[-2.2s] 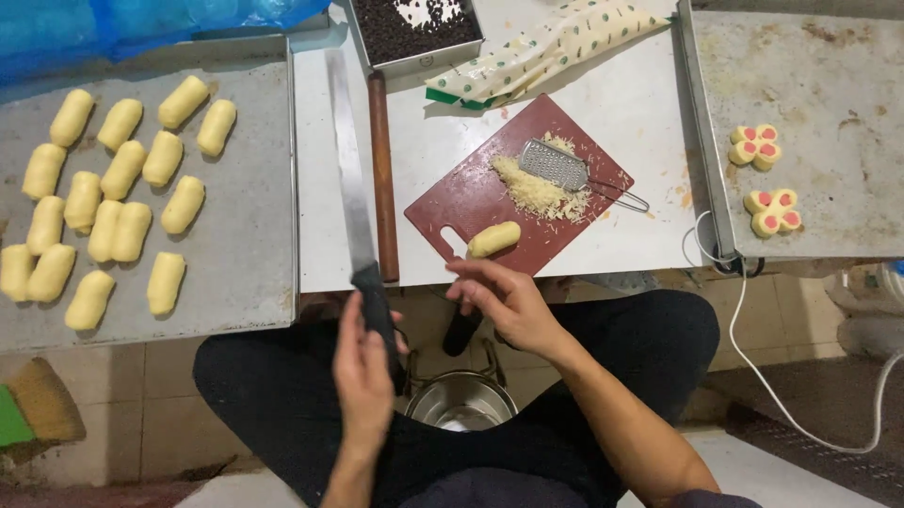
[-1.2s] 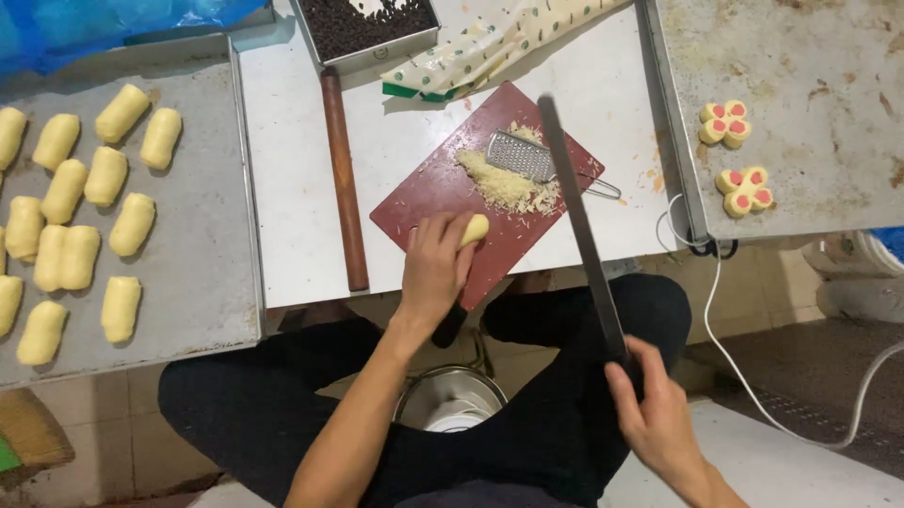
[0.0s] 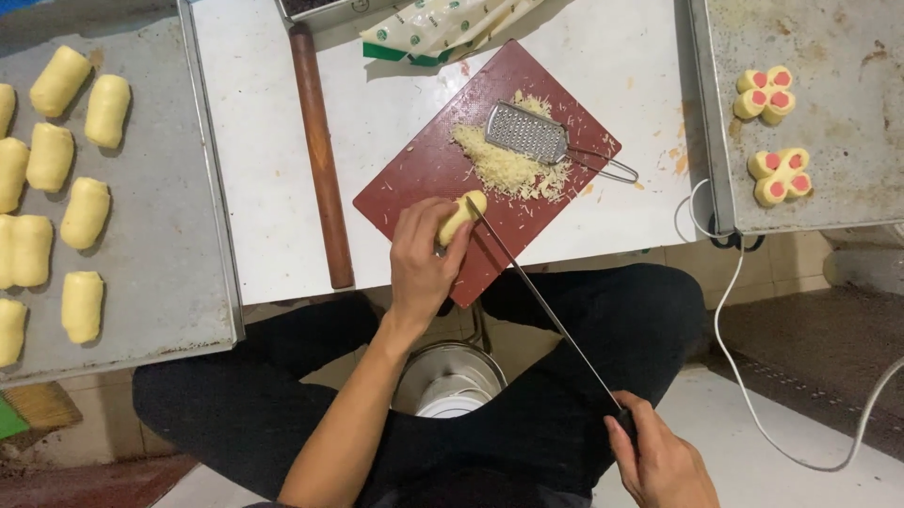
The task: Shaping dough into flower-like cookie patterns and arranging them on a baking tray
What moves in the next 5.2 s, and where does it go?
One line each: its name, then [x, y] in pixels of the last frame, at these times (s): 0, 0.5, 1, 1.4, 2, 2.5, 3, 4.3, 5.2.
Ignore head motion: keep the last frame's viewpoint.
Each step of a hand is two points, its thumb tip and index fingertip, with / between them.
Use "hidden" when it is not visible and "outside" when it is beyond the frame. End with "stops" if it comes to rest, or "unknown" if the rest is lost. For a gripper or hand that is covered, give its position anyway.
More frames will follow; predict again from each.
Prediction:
long knife with black handle: [559, 326] [552, 318] [574, 342] [558, 334] [549, 324] [567, 349] [543, 336] [486, 293] [273, 211]
left hand: [469, 223]/[455, 207] [468, 220]/[452, 207] [477, 243]/[449, 196] [462, 233]/[449, 217] [465, 235]/[453, 222] [465, 255]/[439, 206] [451, 241]/[443, 228] [438, 235]/[427, 202] [444, 230]/[437, 212]
right hand: [608, 428]/[616, 400] [598, 412]/[623, 416] [622, 452]/[636, 440] [604, 438]/[616, 424] [602, 428]/[624, 431] [612, 465]/[624, 439] [590, 449]/[600, 430] [513, 431]/[514, 356] [468, 247]/[471, 220]

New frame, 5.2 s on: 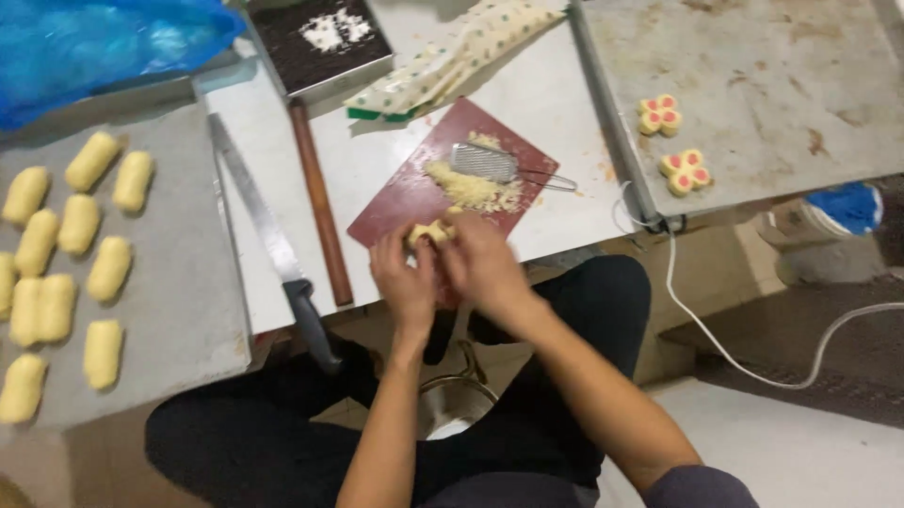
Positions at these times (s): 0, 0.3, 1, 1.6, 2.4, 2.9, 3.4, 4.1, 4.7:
left hand: [421, 242]/[413, 225] [427, 241]/[412, 216] [410, 224]/[397, 204] [408, 225]/[398, 212] [425, 228]/[400, 207] [424, 240]/[400, 204] [414, 234]/[404, 203] [432, 250]/[420, 194] [416, 226]/[406, 204]
right hand: [440, 244]/[441, 222] [473, 223]/[447, 204] [449, 236]/[439, 194] [456, 218]/[446, 189] [430, 249]/[440, 212] [433, 250]/[431, 226] [435, 251]/[426, 222] [436, 240]/[435, 218] [440, 228]/[437, 210]

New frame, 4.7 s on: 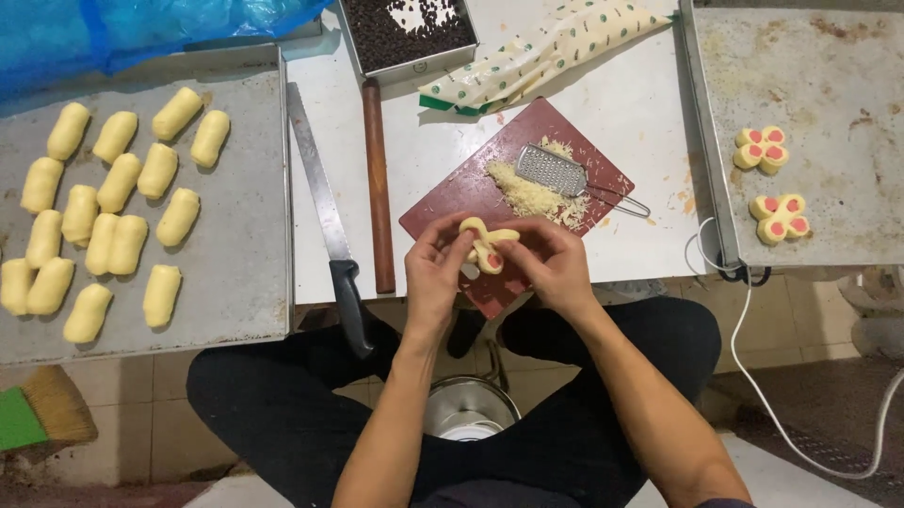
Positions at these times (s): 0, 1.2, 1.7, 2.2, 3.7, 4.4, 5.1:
sausage-filled dough roll: [486, 244] [613, 195] [765, 84] [765, 88] [750, 94] stops
left hand: [473, 234]/[467, 210] [489, 228]/[485, 198] [462, 226]/[459, 203] [468, 227]/[455, 201] [472, 226]/[460, 202] [473, 223]/[463, 199] [466, 222]/[456, 194]
right hand: [498, 242]/[497, 223] [615, 181]/[614, 181] [759, 71]/[764, 81] [795, 54]/[788, 61] [828, 53]/[794, 66] [780, 68]/[801, 42] [749, 116]/[771, 122]

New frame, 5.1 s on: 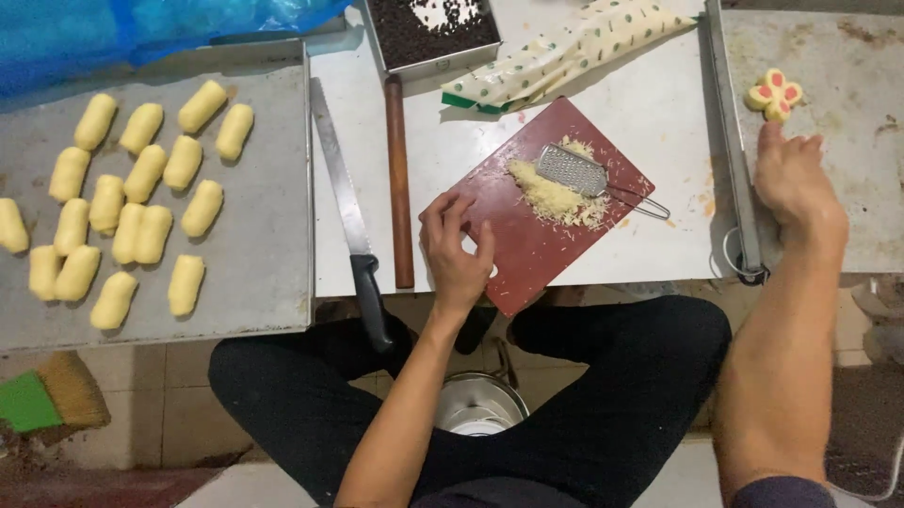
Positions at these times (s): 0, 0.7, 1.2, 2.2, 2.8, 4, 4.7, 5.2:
long knife with black handle: [352, 217] [352, 217] [349, 226] [598, 295] [586, 343] [584, 352] [567, 347] [588, 365]
sausage-filled dough roll: [202, 209] [196, 205] [232, 212] [501, 235] stops
left hand: [484, 223]/[475, 196] [201, 207]/[189, 189] [241, 231]/[219, 194] [520, 259]/[493, 215] [508, 243]/[497, 226] [501, 246]/[490, 232] [501, 247]/[492, 232] [498, 260]/[487, 229]
right hand: [771, 123]/[793, 130] [591, 211]/[578, 196] [352, 337]/[378, 318] [634, 410]/[637, 385] [638, 451]/[631, 395] [625, 469]/[622, 410] [603, 451]/[600, 389] [619, 484]/[620, 420]

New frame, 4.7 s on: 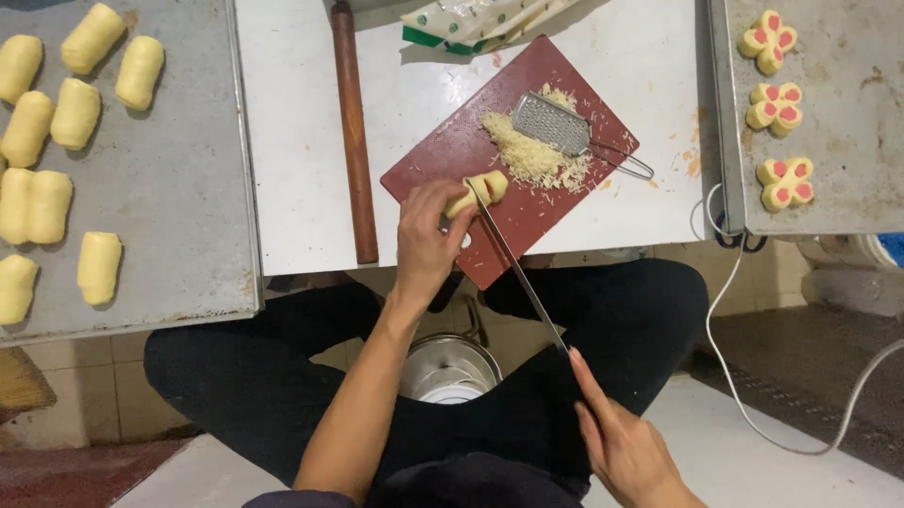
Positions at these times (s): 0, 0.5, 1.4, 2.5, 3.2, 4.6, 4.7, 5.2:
long knife with black handle: [544, 310] [566, 329] [543, 334] [340, 208] [303, 146] stops
sausage-filled dough roll: [476, 193] [481, 201] [482, 197] [485, 212] stops
left hand: [476, 209]/[466, 191] [474, 223]/[461, 188] [474, 218]/[465, 199] [251, 334]/[230, 310] outside outside [419, 148]/[425, 103] [481, 234]/[457, 202]
right hand: [580, 414]/[578, 353] [597, 445]/[599, 384] [572, 431]/[570, 370] [355, 353]/[352, 270] [489, 338]/[477, 321] [519, 340]/[506, 319] [552, 324]/[542, 296] [518, 221]/[495, 194]

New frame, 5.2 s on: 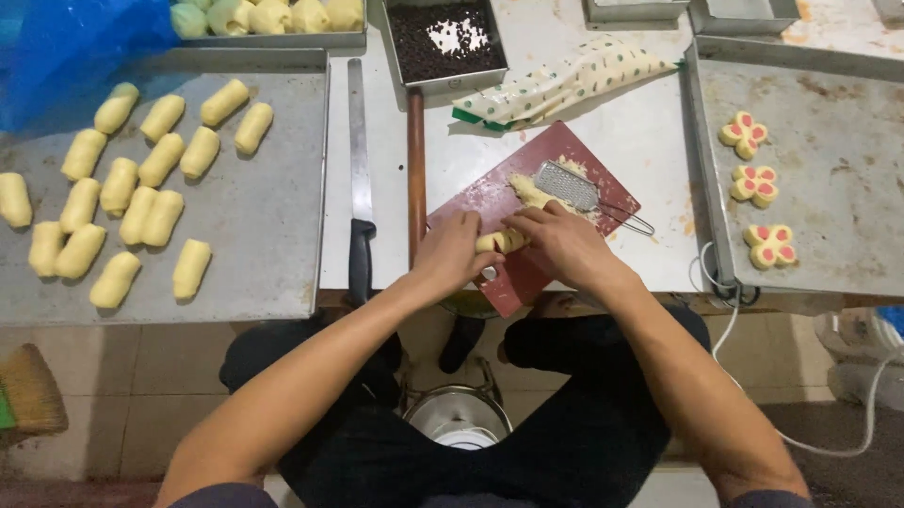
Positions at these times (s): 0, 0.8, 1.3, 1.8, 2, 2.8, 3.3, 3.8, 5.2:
sausage-filled dough roll: [501, 241] [498, 207] [502, 200] [496, 218] [492, 211] [501, 200] [495, 206] [495, 212] [504, 206]
left hand: [499, 264]/[481, 237] [501, 183]/[493, 172] [491, 197]/[492, 154] [492, 216]/[505, 200] [494, 214]/[510, 183] [502, 201]/[502, 179] [497, 202]/[497, 183] [497, 209]/[499, 191] [508, 211]/[506, 198]
right hand: [530, 253]/[512, 230] [509, 235]/[501, 209] [516, 214]/[507, 198] [506, 219]/[500, 197] [502, 218]/[497, 197] [514, 216]/[515, 194] [505, 221]/[503, 200] [503, 219]/[497, 196] [507, 218]/[513, 190]

